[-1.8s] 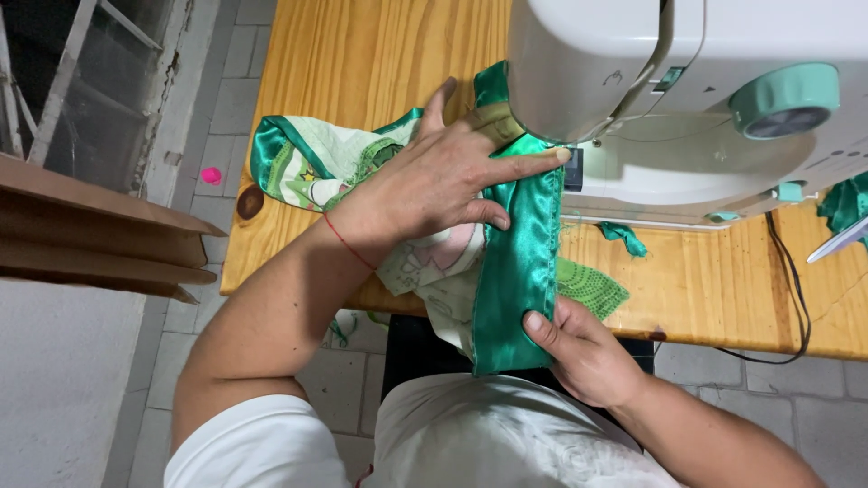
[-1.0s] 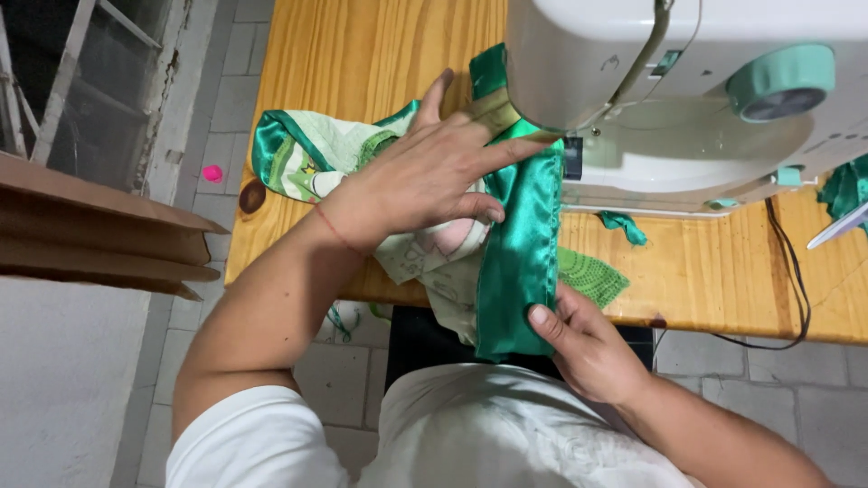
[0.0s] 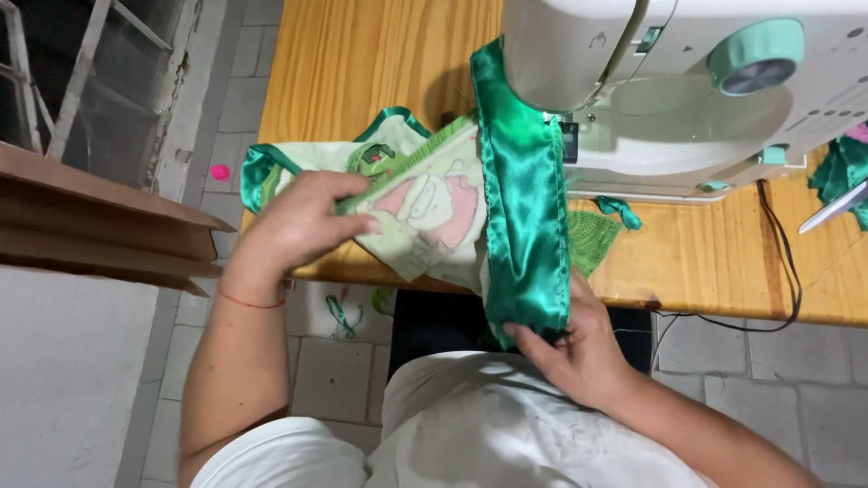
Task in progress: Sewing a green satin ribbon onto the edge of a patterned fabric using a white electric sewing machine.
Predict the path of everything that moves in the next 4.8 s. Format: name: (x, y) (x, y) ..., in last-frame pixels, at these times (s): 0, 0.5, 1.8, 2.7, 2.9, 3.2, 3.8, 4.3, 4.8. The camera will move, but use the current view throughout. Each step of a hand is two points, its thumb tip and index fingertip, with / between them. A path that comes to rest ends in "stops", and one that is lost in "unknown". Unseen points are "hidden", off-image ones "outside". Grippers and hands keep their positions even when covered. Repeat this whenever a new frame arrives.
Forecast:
green satin ribbon: (523, 197) (550, 200) (508, 222) (530, 220) (521, 195) (524, 194) (525, 195) (524, 202) (521, 209)
Christmas patterned fabric: (427, 217) (438, 208) (402, 191) (402, 193) (407, 188) (400, 189) (409, 182) (406, 180) (401, 186)
left hand: (380, 226)/(355, 224) (313, 68)/(302, 53) (526, 232)/(535, 190) (545, 187)/(546, 188) (523, 160)/(522, 133) (521, 159)/(543, 145) (540, 165)/(554, 153) (544, 168)/(562, 160) (545, 165)/(558, 161)
right hand: (511, 321)/(525, 330) (560, 399)/(503, 354) (562, 214)/(551, 207) (561, 206)/(554, 210) (545, 188)/(553, 220) (564, 195)/(570, 196) (555, 191)/(545, 190) (557, 200)/(545, 197) (564, 201)/(555, 198)

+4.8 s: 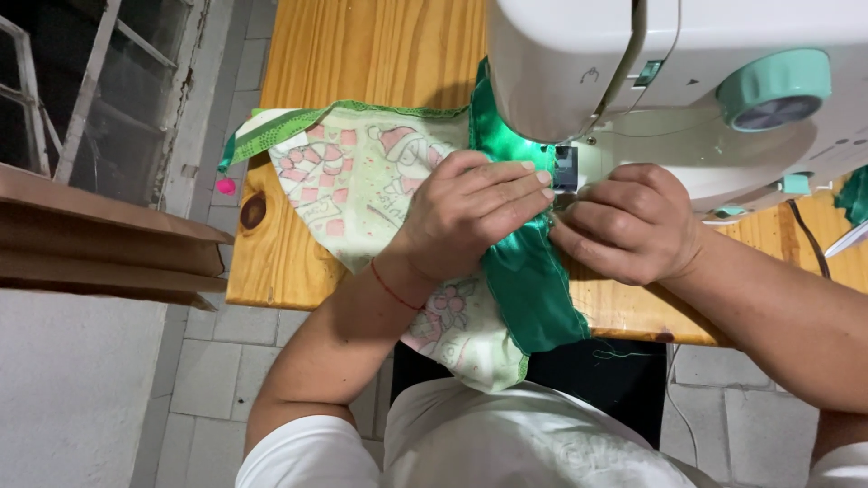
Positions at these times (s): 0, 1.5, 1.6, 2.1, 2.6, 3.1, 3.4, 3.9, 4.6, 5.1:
green satin ribbon: (518, 241) (519, 228) (519, 228) (519, 224) (520, 241) (524, 233) (520, 223) (521, 235) (517, 230) (516, 227)
left hand: (542, 197)/(556, 192) (537, 185)/(560, 178) (535, 184)/(560, 178) (531, 184)/(560, 173) (539, 201)/(546, 198) (540, 191)/(552, 184) (535, 186)/(552, 181) (540, 194)/(553, 195) (527, 197)/(549, 191) (526, 193)/(548, 185)
right hand: (565, 232)/(555, 227) (561, 222)/(559, 213) (564, 221)/(557, 213) (563, 216)/(556, 208) (562, 241)/(557, 229) (556, 243)/(549, 231) (556, 238)/(550, 231) (562, 243)/(548, 229) (567, 240)/(549, 223) (570, 234)/(552, 217)

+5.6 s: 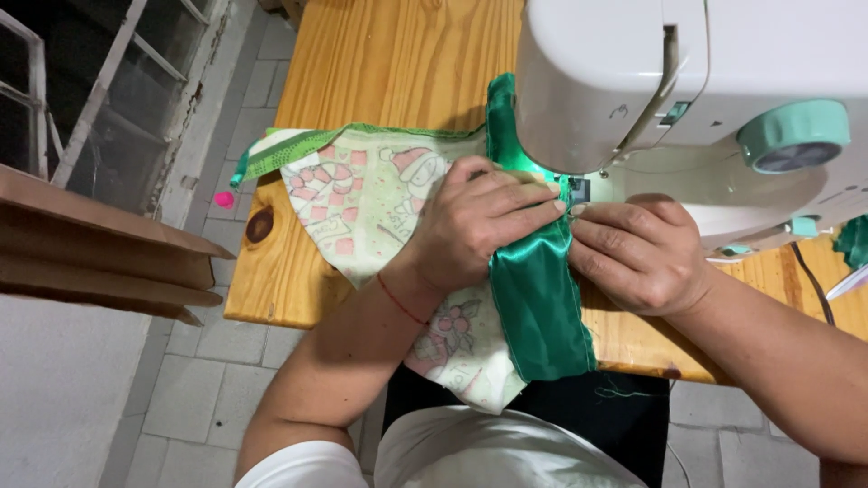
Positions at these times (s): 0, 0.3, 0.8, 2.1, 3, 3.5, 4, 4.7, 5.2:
left hand: (544, 220)/(564, 210) (547, 217)/(567, 208) (549, 215)/(571, 205) (545, 209)/(576, 187) (550, 212)/(568, 208) (555, 219)/(571, 220) (549, 215)/(571, 213) (549, 210)/(572, 206) (551, 208)/(577, 202)

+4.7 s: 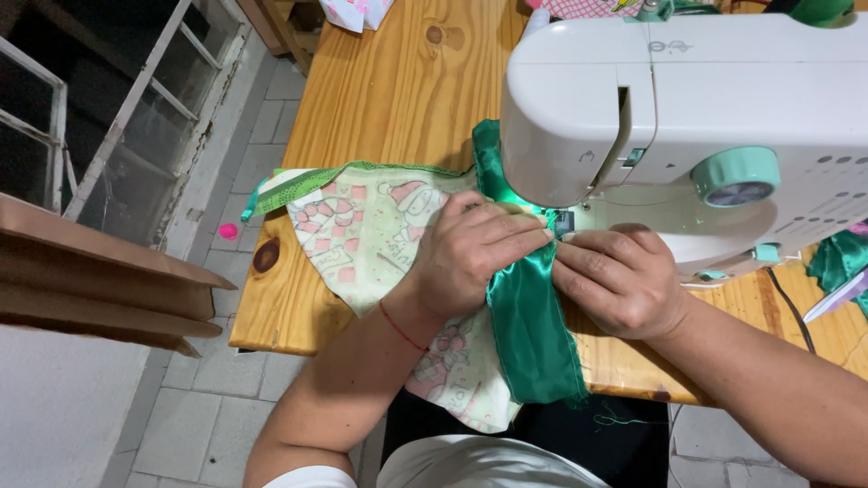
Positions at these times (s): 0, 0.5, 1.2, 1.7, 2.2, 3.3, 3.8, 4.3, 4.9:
Christmas patterned fabric: (399, 264) (399, 263) (398, 264) (397, 268) (403, 274) (401, 269) (437, 274) (445, 275) (446, 275)
left hand: (531, 239)/(552, 236) (532, 238)/(556, 233) (524, 236)/(558, 228) (531, 286)/(542, 285) (532, 279)/(534, 279) (534, 283)/(541, 281) (520, 144)/(524, 142) (519, 152)/(519, 160) (515, 146)/(522, 155)
right hand: (565, 285)/(544, 265) (565, 281)/(542, 262) (563, 276)/(543, 259) (562, 291)/(548, 277) (561, 295)/(553, 281) (555, 291)/(554, 290) (552, 295)/(554, 292) (554, 288)/(553, 287) (551, 284)/(549, 282)

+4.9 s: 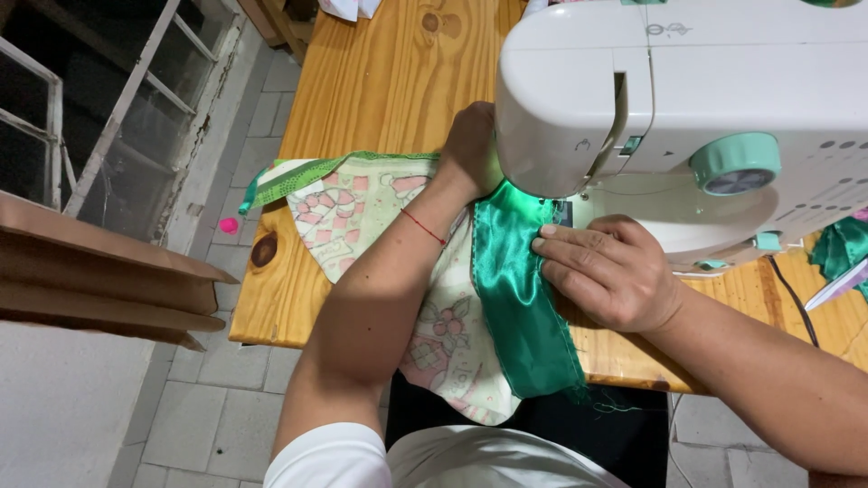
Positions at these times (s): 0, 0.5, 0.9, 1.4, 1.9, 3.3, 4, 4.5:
green satin ribbon: (510, 258) (512, 258) (513, 257) (514, 258) (514, 256) (521, 278) (514, 286) (508, 290)
Christmas patterned fabric: (442, 268) (443, 269) (443, 269) (444, 271) (444, 269) (423, 272) (417, 262) (417, 263)
left hand: (511, 136)/(519, 145) (514, 131)/(525, 136) (514, 128)/(524, 137) (514, 133)/(528, 129) (518, 131)/(529, 129) (552, 368)/(545, 378) (498, 327)/(503, 287) (452, 329)/(439, 320)
right hand: (547, 277)/(545, 275) (540, 261)/(545, 266) (541, 255)/(546, 265) (541, 245)/(547, 258) (544, 240)/(546, 254) (553, 256)/(555, 248) (547, 257)/(556, 253) (551, 252)/(555, 244)

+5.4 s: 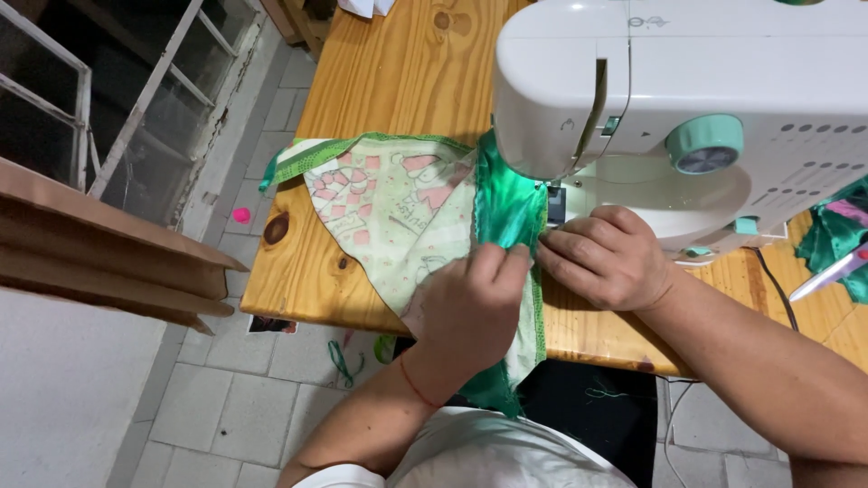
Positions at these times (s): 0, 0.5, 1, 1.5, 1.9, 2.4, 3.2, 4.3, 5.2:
green satin ribbon: (505, 241) (507, 254) (511, 259) (506, 252) (506, 250) (505, 250) (506, 253) stops
Christmas patterned fabric: (414, 241) (415, 241) (395, 231) (446, 240) (450, 239) (450, 242) (447, 244) (445, 238) (381, 219)
left hand: (511, 266)/(519, 253) (520, 293)/(532, 257) (492, 221)/(509, 223) (525, 107)/(532, 99) (510, 138)/(515, 133) (503, 143)/(500, 147) (513, 125)/(503, 136) (515, 123)/(518, 137) (473, 177)/(476, 167)
right hand: (544, 261)/(538, 252) (547, 266)/(550, 260) (543, 258)/(545, 264) (538, 267)/(531, 255) (536, 262)/(529, 255) (533, 252)/(529, 250) (535, 246)/(530, 243) (534, 235)/(524, 227) (543, 241)/(536, 231)

